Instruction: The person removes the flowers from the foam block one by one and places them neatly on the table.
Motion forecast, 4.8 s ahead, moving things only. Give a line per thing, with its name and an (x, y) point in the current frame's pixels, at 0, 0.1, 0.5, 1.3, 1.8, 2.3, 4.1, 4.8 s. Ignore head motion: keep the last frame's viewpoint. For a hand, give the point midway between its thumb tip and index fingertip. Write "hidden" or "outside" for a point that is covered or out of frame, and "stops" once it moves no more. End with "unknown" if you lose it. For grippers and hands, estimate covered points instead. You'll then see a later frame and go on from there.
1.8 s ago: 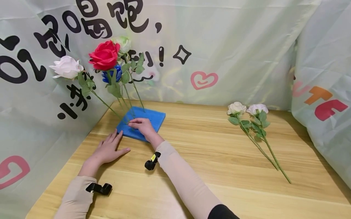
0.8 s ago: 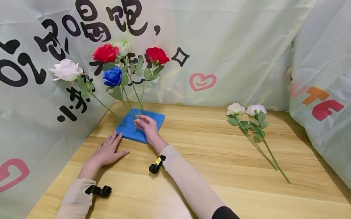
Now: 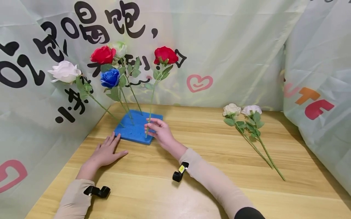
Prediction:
red rose: (154, 89) (156, 92) (159, 103) (183, 120) (200, 129) (210, 131) (229, 131) (226, 130)
right hand: (149, 122) (152, 124) (159, 137) (185, 150) (202, 154) (214, 153) (246, 147) (250, 139)

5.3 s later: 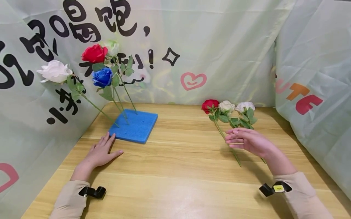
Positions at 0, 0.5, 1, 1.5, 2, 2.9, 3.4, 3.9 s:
right hand: (234, 134) (222, 134) (201, 131) (179, 132) (161, 132) (141, 122) (134, 119) (130, 119)

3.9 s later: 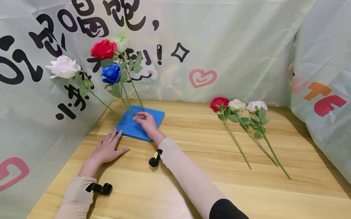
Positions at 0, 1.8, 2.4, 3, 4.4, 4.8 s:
blue rose: (120, 91) (137, 93) (129, 93) (138, 89) (149, 99) (158, 105)
right hand: (137, 116) (137, 111) (135, 114) (137, 111) (145, 118) (155, 126)

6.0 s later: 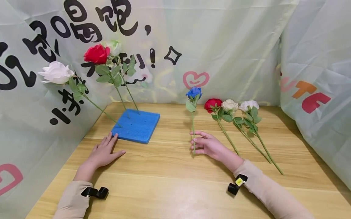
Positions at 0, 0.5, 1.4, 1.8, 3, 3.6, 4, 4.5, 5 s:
blue rose: (193, 117) (204, 122) (205, 123) stops
right hand: (194, 137) (207, 139) (212, 136) (215, 135) (217, 130) (195, 131) (179, 130) (163, 129) (150, 121)

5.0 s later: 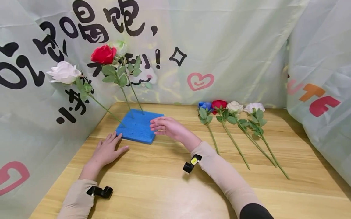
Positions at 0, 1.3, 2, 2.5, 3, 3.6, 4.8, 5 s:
large white rose: (90, 95) (90, 95) (89, 94) (103, 94) (118, 88) (131, 84) (155, 89) (158, 92)
right hand: (155, 122) (128, 119) (122, 115) (122, 119) (126, 117) (128, 114) (148, 122) (152, 125)

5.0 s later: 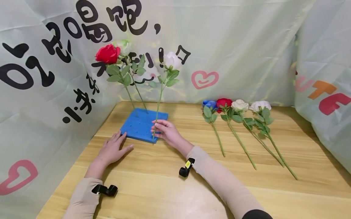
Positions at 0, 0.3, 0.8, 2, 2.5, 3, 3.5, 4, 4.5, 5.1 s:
large white rose: (161, 91) (164, 96) (171, 109) (197, 126) stops
right hand: (156, 124) (161, 129) (171, 139) (200, 146) (202, 145) (207, 143) (207, 139) (191, 134) (171, 128) (159, 110)

